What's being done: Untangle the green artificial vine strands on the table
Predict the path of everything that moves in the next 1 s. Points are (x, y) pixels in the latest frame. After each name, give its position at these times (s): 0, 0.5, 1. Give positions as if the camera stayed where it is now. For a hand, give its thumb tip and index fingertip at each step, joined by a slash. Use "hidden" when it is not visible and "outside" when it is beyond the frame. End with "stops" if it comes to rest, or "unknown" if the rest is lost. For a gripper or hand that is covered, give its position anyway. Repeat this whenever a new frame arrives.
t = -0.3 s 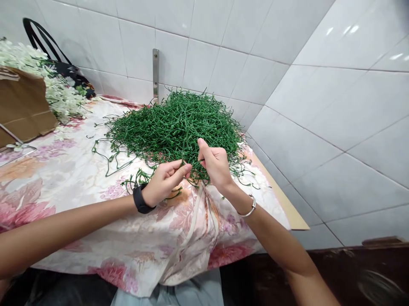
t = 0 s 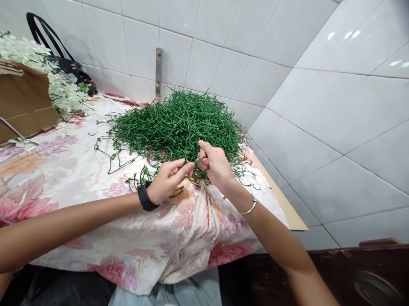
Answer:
green artificial vine strand: (193, 162) (198, 154) (191, 157)
left hand: (193, 165)/(188, 177) (185, 152)/(186, 163) (184, 150)/(187, 148)
right hand: (202, 137)/(208, 156) (224, 134)/(225, 156) (205, 147)/(201, 165)

